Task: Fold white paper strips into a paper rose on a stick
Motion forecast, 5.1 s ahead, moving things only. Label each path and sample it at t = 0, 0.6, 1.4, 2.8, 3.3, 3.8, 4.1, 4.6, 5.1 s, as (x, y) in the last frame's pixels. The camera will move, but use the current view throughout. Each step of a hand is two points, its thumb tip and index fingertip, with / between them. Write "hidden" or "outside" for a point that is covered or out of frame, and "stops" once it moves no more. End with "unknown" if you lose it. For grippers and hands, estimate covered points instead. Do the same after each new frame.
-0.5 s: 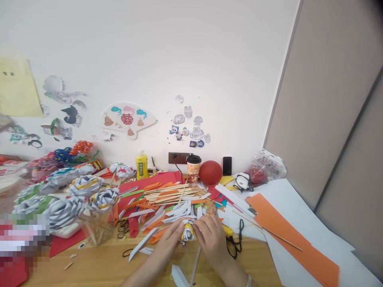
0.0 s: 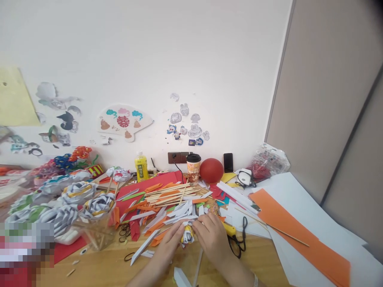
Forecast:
white and yellow paper rose: (187, 234) (188, 239) stops
left hand: (184, 224)/(189, 219) (187, 227)/(193, 225) (185, 228)/(192, 226) (185, 234)/(192, 227) (185, 232)/(193, 225) (185, 233)/(193, 224) (185, 232)/(192, 228) unknown
right hand: (196, 225)/(193, 227) (193, 232)/(190, 234) (190, 229)/(191, 236) (191, 234)/(190, 237) (191, 233)/(189, 237) (191, 234)/(191, 238) (191, 231)/(190, 235) (192, 231)/(189, 237) (193, 229)/(190, 233)

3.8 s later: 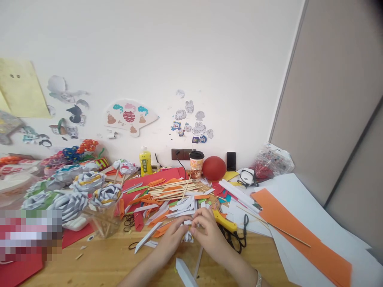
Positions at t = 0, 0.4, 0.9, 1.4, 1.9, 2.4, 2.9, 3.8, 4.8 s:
right hand: (192, 227)/(193, 231) (193, 224)/(192, 227) (194, 224)/(191, 229) (195, 222)/(192, 226) (194, 224)/(189, 224) (193, 225)/(190, 227) (193, 223)/(194, 224) (195, 221)/(193, 225) (192, 223)/(194, 222)

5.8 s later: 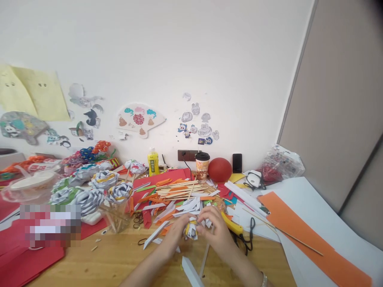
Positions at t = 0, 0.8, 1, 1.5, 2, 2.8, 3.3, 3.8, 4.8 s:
left hand: (189, 220)/(199, 219) (190, 225)/(200, 221) (189, 225)/(199, 219) (192, 224)/(200, 226) (192, 228)/(202, 228) (190, 220)/(197, 220) (191, 219)/(198, 220) unknown

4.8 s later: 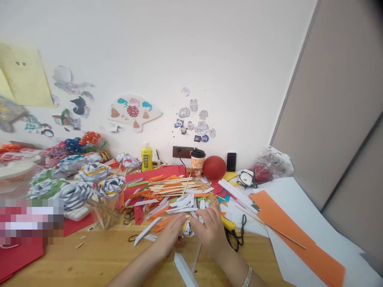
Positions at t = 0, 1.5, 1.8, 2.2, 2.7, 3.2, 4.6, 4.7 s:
left hand: (184, 220)/(191, 215) (187, 218)/(195, 221) (184, 214)/(191, 209) (183, 212)/(192, 212) (183, 211)/(191, 213) (182, 215)/(192, 218) stops
right hand: (195, 220)/(191, 220) (191, 223)/(188, 220) (192, 222)/(196, 219) (189, 228)/(190, 225) (197, 224)/(189, 225) (189, 229)/(188, 229) stops

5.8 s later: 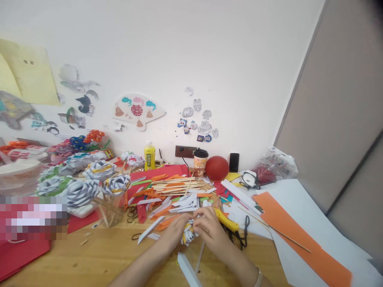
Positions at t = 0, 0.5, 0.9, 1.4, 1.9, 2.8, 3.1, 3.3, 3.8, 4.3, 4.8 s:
white and yellow paper rose: (189, 232) (187, 231) (187, 230) (187, 230) (189, 230) (190, 230) (186, 223) stops
right hand: (195, 226)/(194, 232) (194, 229)/(193, 230) (195, 228)/(192, 231) (194, 228)/(191, 231) (193, 226)/(192, 229) (198, 221)/(197, 223) (196, 225)/(193, 226) stops

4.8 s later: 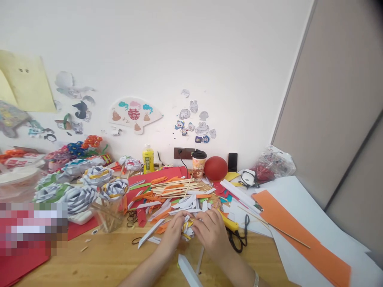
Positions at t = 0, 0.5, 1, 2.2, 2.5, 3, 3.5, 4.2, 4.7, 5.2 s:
right hand: (197, 223)/(193, 225) (196, 223)/(192, 225) (197, 223)/(194, 226) (195, 221)/(198, 221) (196, 220)/(199, 221) (194, 229)/(191, 230) (194, 227)/(192, 231) (194, 226)/(191, 230) (194, 229)/(191, 235) (194, 229)/(192, 230)

